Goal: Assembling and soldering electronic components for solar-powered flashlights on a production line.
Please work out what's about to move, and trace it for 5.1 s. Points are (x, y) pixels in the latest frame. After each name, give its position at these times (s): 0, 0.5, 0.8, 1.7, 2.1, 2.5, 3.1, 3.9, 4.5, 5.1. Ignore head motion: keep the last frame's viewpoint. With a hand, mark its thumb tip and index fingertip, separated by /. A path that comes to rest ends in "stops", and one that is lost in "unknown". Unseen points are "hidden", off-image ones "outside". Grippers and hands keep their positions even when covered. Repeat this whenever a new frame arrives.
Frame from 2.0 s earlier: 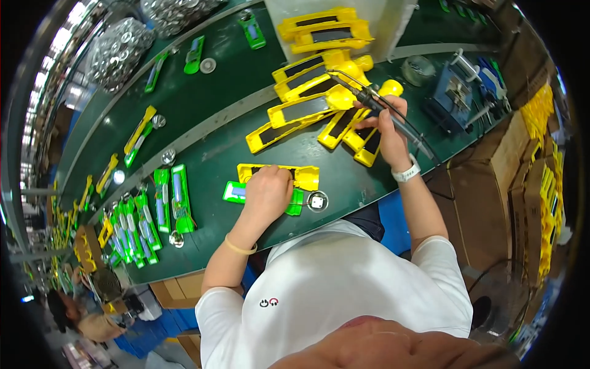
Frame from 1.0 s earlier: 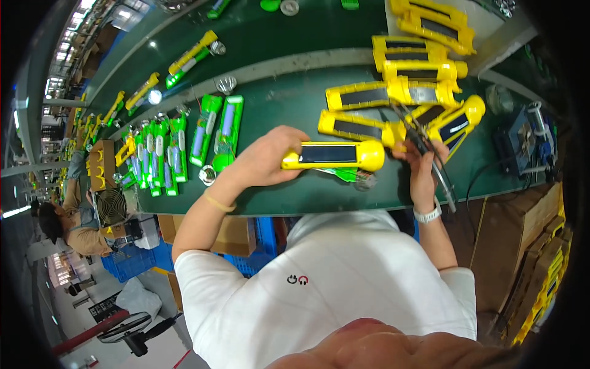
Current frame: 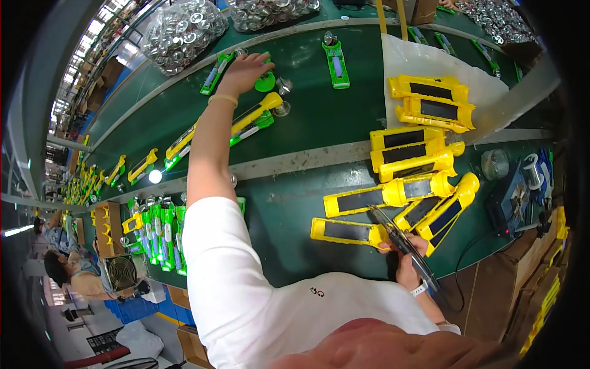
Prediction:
soldering iron: (407, 249) (404, 245) (428, 241) (404, 278) (401, 278) (398, 279) (425, 258) (392, 256) (441, 262) (419, 253)
yellow solar panel cover: (350, 232) (339, 232) (354, 221) (354, 221) (354, 221) (354, 221) (354, 221) (355, 226) (360, 220) (347, 231)
green flashlight body: (265, 76) (328, 273) (329, 261) (331, 261) (332, 258) (331, 258) (331, 257) (347, 258) (333, 248) (331, 257)
left hand: (256, 73)/(273, 65) (314, 276)/(324, 257) (290, 261)/(291, 245) (326, 270)/(335, 267) (327, 273)/(336, 266) (326, 275)/(338, 267) (324, 273)/(337, 266) (352, 247)/(355, 242) (356, 240)/(359, 236) (358, 247)/(357, 244)
right hand: (406, 261)/(406, 241) (397, 244)/(397, 230) (434, 247)/(434, 228) (395, 277)/(402, 269) (391, 275)/(399, 269) (383, 277)/(394, 272) (426, 261)/(425, 243) (373, 252)/(390, 239) (438, 256)/(438, 247) (408, 250)/(414, 243)

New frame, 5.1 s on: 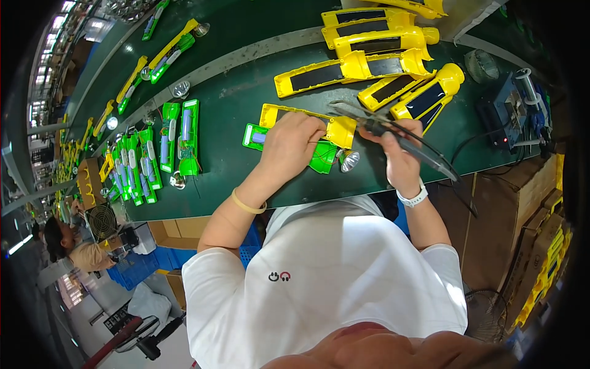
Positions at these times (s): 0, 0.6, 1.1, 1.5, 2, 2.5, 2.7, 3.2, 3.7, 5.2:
soldering iron: (398, 140) (396, 145) (404, 138) (391, 131) (394, 135) (348, 130) (345, 132) (361, 127) (378, 101) (381, 134)
yellow solar panel cover: (309, 121) (311, 127) (311, 127) (306, 128) (304, 125) (294, 123) (292, 123) (292, 124) (307, 129) (262, 106)
green flashlight body: (290, 148) (286, 150) (286, 149) (287, 150) (285, 150) (285, 150) (285, 150) (285, 150) (285, 150) (254, 126)
yellow solar panel cover: (320, 75) (320, 75) (320, 75) (320, 75) (320, 75) (320, 75) (320, 75) (320, 75) (307, 87) (301, 91)
left hand: (321, 134)/(320, 131) (312, 138)/(314, 134) (312, 136)/(315, 134) (313, 138)/(316, 135) (274, 136)/(273, 129) (273, 123)/(273, 119) (273, 122)/(274, 119) (271, 120)/(272, 117) (260, 123)/(256, 121) (241, 124)/(234, 98)
right hand: (383, 135)/(390, 128) (373, 145)/(385, 139) (392, 133)/(399, 125) (377, 124)/(382, 116) (378, 131)/(390, 122) (328, 132)/(344, 124) (326, 134)/(341, 126) (346, 122)/(359, 114) (351, 79)/(356, 75) (363, 125)/(366, 112)

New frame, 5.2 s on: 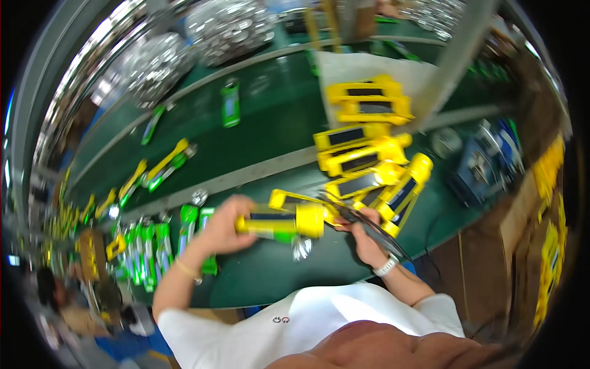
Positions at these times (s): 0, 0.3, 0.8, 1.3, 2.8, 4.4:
soldering iron: (369, 228) (366, 225) (362, 223) (383, 222) (366, 261) (383, 244)
yellow solar panel cover: (279, 221) (233, 136) (200, 153) stops
green flashlight body: (272, 236) (223, 149) (194, 172) stops
yellow solar panel cover: (302, 203) (303, 207) (304, 209) (289, 225) stops
green flashlight body: (230, 104) (230, 104) (234, 103) (297, 254) stops
left hand: (255, 233)/(250, 212) (221, 153)/(215, 141) (229, 130)/(218, 112) (281, 259)/(280, 242) (293, 257)/(289, 250) (290, 264)/(297, 257)
right hand: (353, 224)/(355, 213) (358, 230)/(358, 217) (356, 226)/(357, 216) (382, 221)/(378, 211) (356, 263)/(363, 254) (390, 246)/(385, 234)

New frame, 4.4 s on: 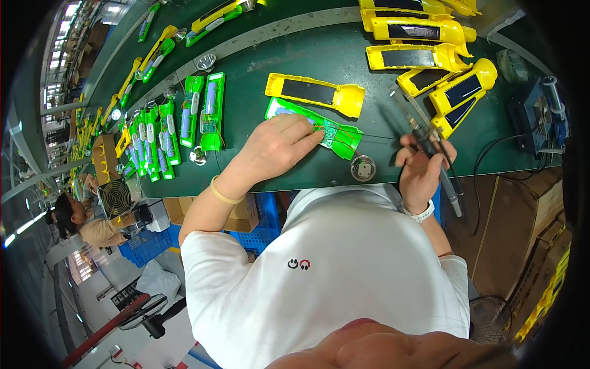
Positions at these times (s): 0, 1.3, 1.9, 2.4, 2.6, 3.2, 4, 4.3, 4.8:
soldering iron: (430, 148) (408, 123) (418, 128) (407, 121) (401, 118) (406, 104) (409, 109) (409, 118) (371, 116)
yellow solar panel cover: (314, 93) (313, 96) (312, 97) (315, 98) (315, 97) (323, 102) (329, 108) (327, 105) (320, 104)
green flashlight body: (315, 126) (291, 120) (291, 119) (292, 119) (292, 118) (300, 123) (309, 132) stops
left hand: (308, 143)/(318, 134) (321, 109)/(321, 105) (321, 107)/(321, 104) (322, 107)/(321, 104) (322, 106)/(321, 104) (331, 112)/(330, 110) (327, 122)/(321, 112) (296, 111)/(292, 103) (293, 104)/(294, 99)
right hand: (439, 154)/(434, 136) (387, 120)/(401, 116) (397, 127)/(410, 119) (385, 119)/(399, 116) (381, 117)/(395, 113) (394, 96)/(397, 89) (399, 104)/(401, 97) (390, 113)/(402, 104) (348, 114)/(364, 110)

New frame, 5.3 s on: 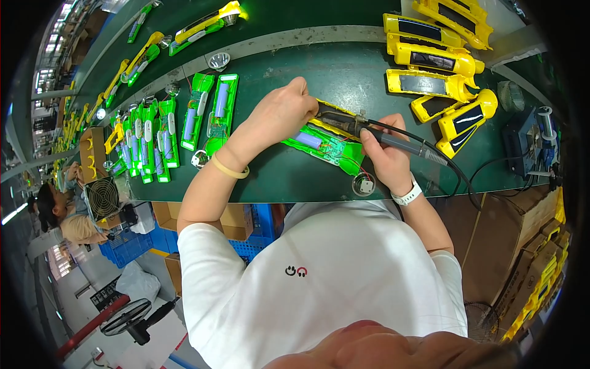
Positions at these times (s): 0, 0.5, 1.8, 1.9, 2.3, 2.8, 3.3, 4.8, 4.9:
soldering iron: (383, 137) (446, 150) (422, 144) (405, 140) (385, 134) (427, 144) (447, 136) (422, 136) (423, 137)
yellow solar panel cover: (336, 121) (354, 125) (349, 126) (346, 125) (339, 123) (348, 127) (351, 126) outside outside
green flashlight body: (322, 146) (322, 146) (322, 146) (322, 146) (322, 146) (322, 146) (322, 146) (257, 6) (248, 9)
yellow solar panel cover: (428, 85) (428, 85) (428, 85) (428, 85) (428, 85) (428, 85) (379, 82) (361, 87) (362, 90)
right hand: (362, 134)/(375, 131) (438, 137)/(441, 135) (410, 136)/(414, 125) (385, 133)/(396, 129) (363, 130)/(374, 127) (415, 133)/(422, 130) (444, 123)/(442, 110) (424, 141)/(421, 131) (426, 140)/(423, 136)

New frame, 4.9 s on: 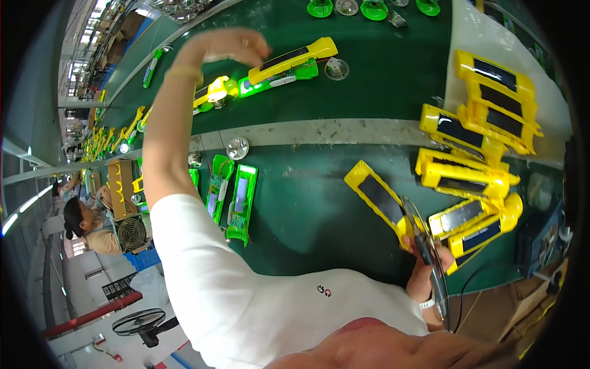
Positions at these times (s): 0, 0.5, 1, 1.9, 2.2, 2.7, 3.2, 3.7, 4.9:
soldering iron: (429, 254) (424, 269) (431, 254) (462, 276) (454, 282) (429, 282) (418, 279) (426, 281) (444, 289)
yellow solar panel cover: (381, 201) (370, 215) (363, 240) (372, 245) stops
green flashlight body: (320, 7) (297, 26) (367, 260) (353, 259) (351, 246) (346, 253) (347, 255) (347, 255) (352, 263)
left hand: (260, 64)/(266, 49) (280, 33)/(297, 10) (348, 270)/(377, 249) (307, 254)/(316, 240) (319, 245)/(326, 232) (329, 258)/(337, 256) (335, 261)/(350, 260) (335, 261)/(349, 261) (380, 263)/(384, 261)
right hand: (429, 260)/(431, 249) (420, 263)/(423, 253) (430, 250)/(428, 233) (464, 284)/(471, 260) (456, 283)/(460, 269) (424, 281)/(433, 270) (407, 275)/(419, 270) (419, 277)/(428, 267) (446, 304)/(453, 275)

